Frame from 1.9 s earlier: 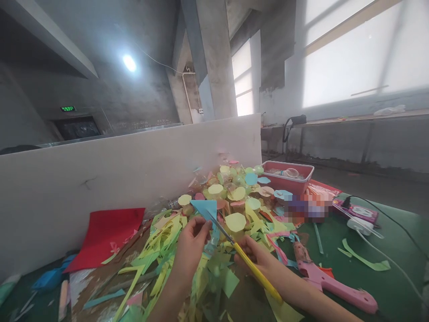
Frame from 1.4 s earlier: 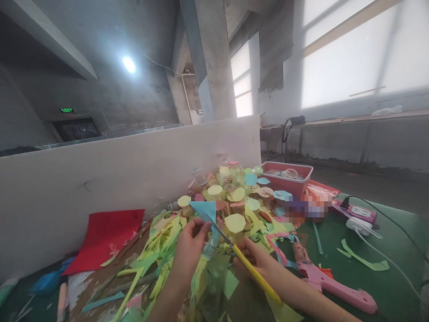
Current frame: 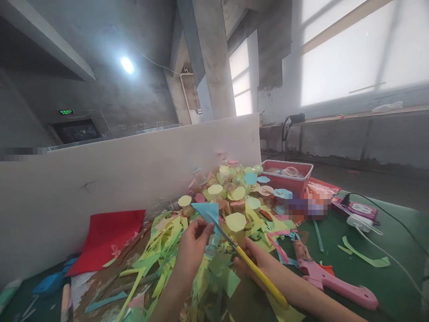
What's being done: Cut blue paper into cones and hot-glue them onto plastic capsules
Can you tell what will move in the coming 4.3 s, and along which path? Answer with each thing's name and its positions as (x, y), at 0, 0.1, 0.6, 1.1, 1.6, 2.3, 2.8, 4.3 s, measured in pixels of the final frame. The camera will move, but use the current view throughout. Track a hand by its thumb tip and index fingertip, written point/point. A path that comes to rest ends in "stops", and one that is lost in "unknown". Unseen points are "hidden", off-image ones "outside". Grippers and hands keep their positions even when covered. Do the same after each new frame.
blue paper piece: (209, 212) (209, 211) (209, 212) (207, 215) (208, 213) (211, 212) (215, 213) (218, 215)
left hand: (217, 222)/(210, 231) (217, 222)/(210, 231) (216, 221)/(210, 232) (217, 225)/(214, 232) (216, 221)/(214, 236) (215, 222)/(210, 237) (218, 223)/(213, 240) (217, 220)/(214, 229)

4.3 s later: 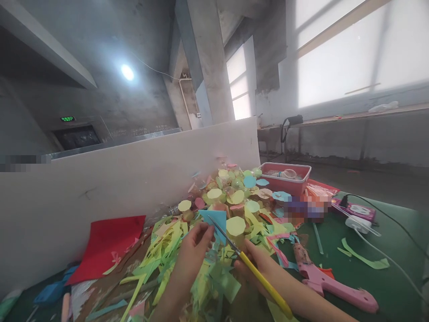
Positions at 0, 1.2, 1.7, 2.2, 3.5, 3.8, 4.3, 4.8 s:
blue paper piece: (217, 220) (219, 226) (223, 228) (223, 227) (227, 224) stops
scissors with yellow and red handles: (241, 255) (242, 258) (242, 257) (242, 256) (245, 253) (247, 246) (250, 238) (249, 239)
blue V-shaped paper strip: hidden hidden hidden hidden (214, 226) (209, 225) (202, 220) (203, 224)
left hand: (216, 225)/(213, 234) (219, 230)/(212, 244) (224, 233)/(217, 248) (217, 227)/(213, 239) (222, 229)/(216, 243) (214, 226)/(210, 240) (210, 225)/(202, 216) (232, 246)/(238, 236)
right hand: (230, 265)/(235, 263) (230, 266)/(245, 269) (232, 269)/(243, 265) (232, 268)/(246, 266) (233, 258)/(244, 264) (235, 248)/(249, 258) (240, 239)/(251, 254) (238, 240)/(248, 253)

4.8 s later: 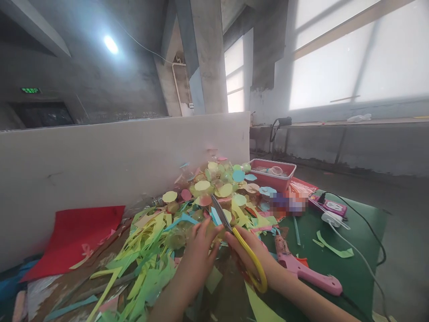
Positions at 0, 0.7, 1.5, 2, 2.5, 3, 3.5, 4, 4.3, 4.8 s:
blue paper piece: (215, 216) (194, 202) (181, 202) (207, 214) (222, 228) (230, 236) (227, 247) (230, 243) (231, 269) (236, 278)
scissors with yellow and red handles: (235, 233) (233, 234) (216, 271) (214, 276) stops
clear plastic capsule: hidden (196, 240) (196, 240) (196, 240) (196, 240) (196, 240) (196, 240) (196, 240) (195, 247) (207, 249)
left hand: (216, 239)/(223, 229) (191, 213)/(192, 207) (180, 211)/(177, 206) (201, 222)/(203, 220) (218, 234)/(216, 230) (226, 244)/(224, 239) (221, 234)/(218, 236) (203, 229)/(204, 230) (188, 242)/(195, 244) (202, 234)/(205, 242)
right hand: (223, 233)/(232, 246) (221, 237)/(235, 247) (227, 282)/(224, 268) (224, 246)/(222, 241) (224, 239)/(223, 238) (226, 234)/(224, 241) (225, 237)/(222, 239) (229, 224)/(231, 232) (225, 242)/(227, 246) (224, 243)/(223, 236)

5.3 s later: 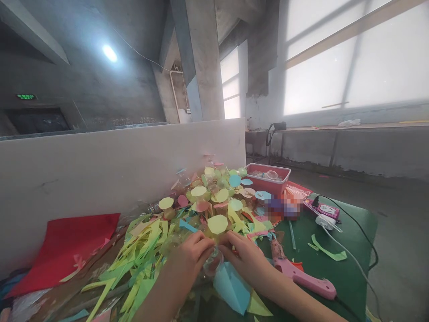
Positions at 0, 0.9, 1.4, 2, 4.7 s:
clear plastic capsule: (212, 261) (215, 261) (207, 259) (211, 258) (288, 293)
left hand: (213, 247)/(215, 254) (213, 245)/(217, 253) (205, 240)/(208, 248) (210, 245)/(215, 245) (284, 307)/(276, 284)
right hand: (222, 247)/(223, 253) (223, 248)/(219, 253) (236, 240)/(220, 246) (301, 278)/(291, 260) unknown

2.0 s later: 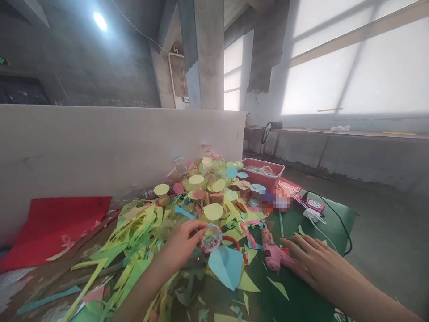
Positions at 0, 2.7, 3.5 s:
clear plastic capsule: (211, 238) (270, 271) (272, 273)
left hand: (205, 230)/(210, 231) (271, 284)/(264, 265) (274, 283)/(266, 269)

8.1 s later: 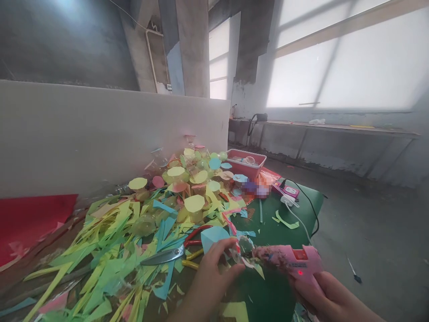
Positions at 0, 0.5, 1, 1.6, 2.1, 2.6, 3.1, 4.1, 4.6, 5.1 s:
blue paper piece: (214, 237) (214, 237) (214, 237) (214, 237) (214, 237) (214, 237) (214, 237) (209, 249) (207, 220) (206, 194)
pink hot glue gun: hidden hidden (299, 251) (298, 251) (298, 251) (299, 251) (286, 237) (265, 239) stops
clear plastic capsule: (243, 252) (245, 251) (248, 254) (248, 255) (248, 256) (246, 253) (228, 226) (184, 194) (184, 197) (190, 208)
left hand: (242, 265)/(238, 244) (241, 264)/(238, 243) (244, 264)/(240, 242) (244, 266)/(242, 244) (245, 264)/(242, 244) (240, 262)/(237, 241) (227, 235)/(221, 222) (184, 202)/(182, 196) (186, 205)/(182, 199) (192, 209)/(186, 202)

